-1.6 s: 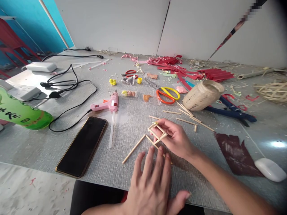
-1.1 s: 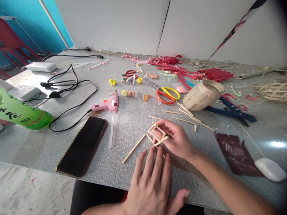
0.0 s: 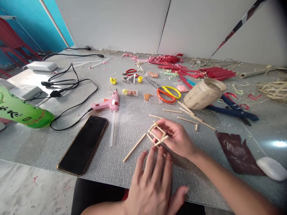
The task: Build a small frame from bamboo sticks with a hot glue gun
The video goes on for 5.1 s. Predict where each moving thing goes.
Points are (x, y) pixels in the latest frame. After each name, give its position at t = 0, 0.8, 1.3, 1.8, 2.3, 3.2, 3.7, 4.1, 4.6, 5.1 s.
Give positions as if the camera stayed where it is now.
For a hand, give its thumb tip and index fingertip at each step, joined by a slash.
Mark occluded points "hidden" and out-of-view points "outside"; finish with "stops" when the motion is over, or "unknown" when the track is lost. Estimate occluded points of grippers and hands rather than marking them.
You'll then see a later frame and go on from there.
left hand: (186, 188)/(170, 157) (185, 187)/(170, 157) (185, 188)/(171, 157) (185, 188)/(171, 156) (184, 188)/(171, 157) (190, 200)/(177, 160) (188, 197)/(175, 161) (187, 195)/(175, 162) stops

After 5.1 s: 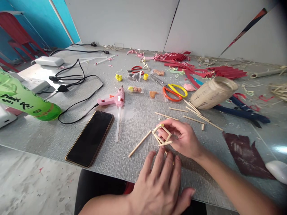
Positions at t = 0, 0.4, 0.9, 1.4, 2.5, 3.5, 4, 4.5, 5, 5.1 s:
small bamboo stick frame: (162, 135) (162, 135) (162, 135) (162, 135) (160, 130) (154, 131) (154, 131) (155, 127) (169, 120) (170, 119)
left hand: (193, 191)/(180, 159) (192, 191)/(179, 159) (192, 190)/(178, 159) (193, 190)/(179, 158) (199, 204)/(189, 177) (192, 206)/(188, 187) (189, 203)/(186, 188) (187, 210)/(193, 198) (158, 131)/(154, 124) (166, 131)/(159, 126)
right hand: (159, 130)/(158, 129) (159, 130)/(158, 129) (158, 131)/(158, 129) (159, 131)/(158, 129) (155, 128)/(156, 128) (153, 130)/(153, 129) (152, 130)/(153, 129) (155, 129)/(154, 127) (170, 127)/(166, 127) (172, 127)/(167, 127)

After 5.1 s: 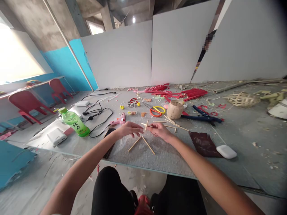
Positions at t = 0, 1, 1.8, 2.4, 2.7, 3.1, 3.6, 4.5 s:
right hand: (146, 127)/(148, 130) (145, 130)/(147, 117) (145, 133)/(145, 119) (146, 132)/(145, 119) (146, 132)/(145, 119) (146, 132)/(145, 119) (146, 132)/(145, 119) (146, 132)/(146, 117)

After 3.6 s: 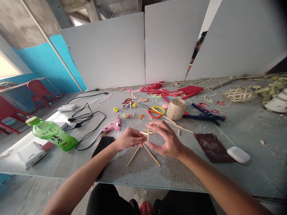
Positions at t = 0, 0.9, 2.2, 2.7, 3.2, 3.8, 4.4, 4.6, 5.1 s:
left hand: (149, 140)/(146, 144) (147, 135)/(142, 141) (141, 129)/(143, 135) (141, 130)/(145, 135) (141, 131)/(143, 137) (141, 133)/(142, 139) (144, 134)/(144, 140) (146, 137)/(144, 142) (148, 138)/(144, 143)

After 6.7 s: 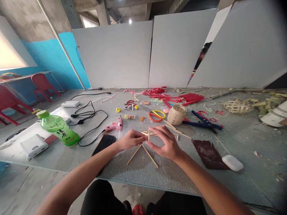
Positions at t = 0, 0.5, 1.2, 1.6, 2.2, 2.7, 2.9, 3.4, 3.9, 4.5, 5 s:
small bamboo stick frame: (148, 135) (148, 135) (144, 131) (146, 133) (146, 134) (146, 134) (145, 132) (144, 130) (147, 129) stops
left hand: (149, 138)/(143, 146) (149, 138)/(144, 146) (140, 131)/(144, 128) (142, 133)/(146, 130) (142, 137)/(148, 128) (143, 135)/(147, 133) (145, 131)/(144, 136) (146, 131)/(148, 136) (145, 129)/(147, 136) (143, 127)/(142, 135) (143, 128)/(140, 136)
right hand: (149, 141)/(148, 128) (148, 141)/(149, 128) (149, 142)/(149, 135) (150, 139)/(148, 138) (150, 140)/(147, 139) (149, 140)/(147, 138) (153, 137)/(151, 128) (151, 133)/(149, 130) (154, 131)/(152, 129) (152, 136)/(151, 132) (155, 133)/(151, 131)

